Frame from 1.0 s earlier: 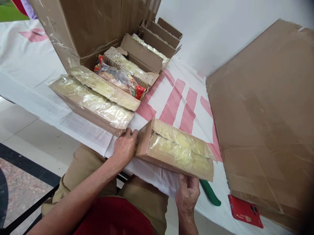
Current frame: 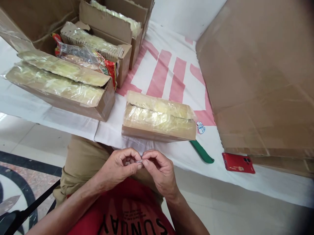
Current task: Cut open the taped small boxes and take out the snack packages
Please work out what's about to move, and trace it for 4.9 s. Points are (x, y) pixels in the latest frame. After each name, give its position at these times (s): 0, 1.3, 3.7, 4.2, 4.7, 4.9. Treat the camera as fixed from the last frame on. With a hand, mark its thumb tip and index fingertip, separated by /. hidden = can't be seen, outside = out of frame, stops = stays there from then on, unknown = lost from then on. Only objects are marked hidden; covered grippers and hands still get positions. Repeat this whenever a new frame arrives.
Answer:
small taped cardboard box: (159, 119) (159, 119) hidden (168, 121) (158, 120) (156, 120)
green utility knife: (202, 151) (202, 151) (209, 155) (213, 150) (184, 123) (166, 118)
small paper clip: (141, 161) (209, 133) hidden hidden hidden hidden
left hand: (144, 164)/(139, 164) (145, 151)/(139, 151) unknown
right hand: (142, 160)/(141, 158) (210, 134)/(204, 134) (190, 153)/(192, 143) (215, 153)/(212, 146) (190, 127)/(181, 118) (172, 120)/(169, 118)

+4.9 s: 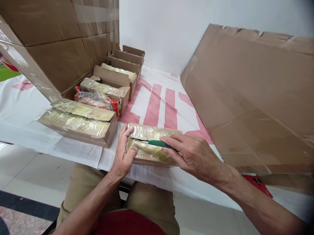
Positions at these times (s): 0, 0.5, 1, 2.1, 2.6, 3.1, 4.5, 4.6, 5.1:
small taped cardboard box: (152, 145) (152, 145) (154, 146) (153, 147) (155, 149) (155, 157) (161, 144) (161, 143) (159, 149)
green utility knife: (159, 144) (168, 143) (186, 145) (209, 171) (197, 174) (204, 181) stops
small taped cardboard box: (79, 122) (79, 122) (79, 122) (79, 122) (79, 122) (79, 122) (79, 122) (79, 122) (87, 120)
left hand: (134, 147)/(133, 129) (135, 147)/(133, 129) (134, 147)/(132, 129) (134, 147)/(124, 130) (135, 154)/(128, 144) (132, 164)/(126, 164) (97, 157)/(86, 145) (87, 152)/(64, 142) (105, 137)/(81, 126)
right hand: (165, 145)/(162, 143) (173, 145)/(176, 146) (192, 143)/(200, 151) (218, 176)/(207, 170) (195, 168)/(192, 160) (187, 151)/(180, 136) (150, 153)/(137, 133) (146, 163)/(133, 139) (155, 174)/(145, 149)

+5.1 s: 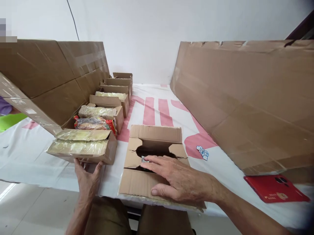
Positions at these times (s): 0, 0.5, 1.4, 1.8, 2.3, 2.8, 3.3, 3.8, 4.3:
small taped cardboard box: (156, 163) (155, 164) (160, 160) (158, 161) (158, 157) stops
green and white drink carton: (145, 161) (145, 161) (144, 159) (157, 150) (129, 171) (28, 212) (88, 159) (98, 140) (96, 140)
small taped cardboard box: (83, 146) (89, 137) (99, 122) stops
clear and red snack package: (96, 124) (100, 116) (106, 105) stops
small taped cardboard box: (102, 112) (106, 106) (111, 96) stops
right hand: (151, 193)/(139, 166) (153, 192)/(143, 167) (148, 164)/(143, 160) (154, 153)/(153, 139) (134, 162)/(138, 145) (44, 215)/(71, 183) (99, 161)/(106, 149) (105, 149)/(111, 137) (101, 209)/(95, 200)

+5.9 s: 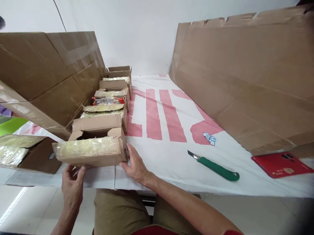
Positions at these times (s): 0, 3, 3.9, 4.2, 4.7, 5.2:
small taped cardboard box: (96, 144) (104, 115) stops
small taped cardboard box: (28, 154) (12, 155) (161, 149) (171, 149) (160, 150) (153, 151)
green utility knife: (215, 166) (215, 166) (215, 166) (205, 163) (214, 150) (147, 139)
left hand: (86, 164)/(78, 159) outside (136, 157)/(129, 155) (134, 150)/(127, 137) (138, 146)/(139, 135) (136, 148)/(139, 134)

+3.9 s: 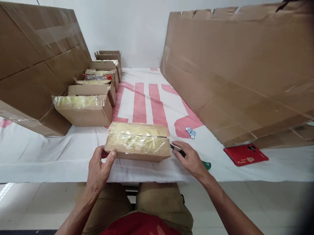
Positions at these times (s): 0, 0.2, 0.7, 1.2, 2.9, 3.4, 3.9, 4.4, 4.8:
small taped cardboard box: (138, 142) (139, 141) (138, 141) (134, 143) (140, 143) (140, 143) (137, 150) (140, 148) (138, 145)
green utility knife: (186, 155) (183, 154) (183, 141) (123, 132) hidden (179, 150) (180, 158) stops
red ham snack package: hidden hidden hidden hidden hidden hidden (137, 149) (134, 147) (131, 143)
left hand: (114, 149)/(110, 148) (111, 143)/(105, 129) (117, 139)/(120, 128) (115, 140)/(121, 127) (117, 141)/(120, 129) (115, 150)/(110, 135) (104, 162)/(108, 151) (112, 167)/(122, 165) (113, 165)/(122, 162)
right hand: (174, 151)/(169, 143) (185, 157)/(182, 151) (186, 144)/(177, 137) (136, 133)/(137, 136) unknown

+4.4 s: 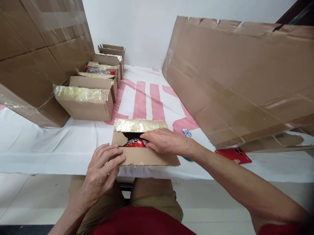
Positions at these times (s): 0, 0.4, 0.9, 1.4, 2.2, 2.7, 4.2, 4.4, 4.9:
small taped cardboard box: (142, 144) (141, 141) (140, 130) stops
red ham snack package: (136, 142) (133, 139) (159, 90) (122, 116) outside outside (85, 117) stops
left hand: (115, 160)/(126, 159) (116, 159)/(126, 156) (117, 143)/(123, 136) (124, 139)/(106, 117) (25, 45)/(21, 39) (49, 22)/(42, 17) (75, 127)/(65, 120) (90, 145)/(83, 131) (120, 138)/(112, 121)
right hand: (148, 142)/(145, 146) (150, 134)/(149, 140) (176, 96)/(181, 99) (144, 112)/(146, 109) (139, 21)/(146, 47) (169, 1)/(162, 30) (98, 127)/(105, 118) (103, 178)/(96, 175) (164, 148)/(170, 126)

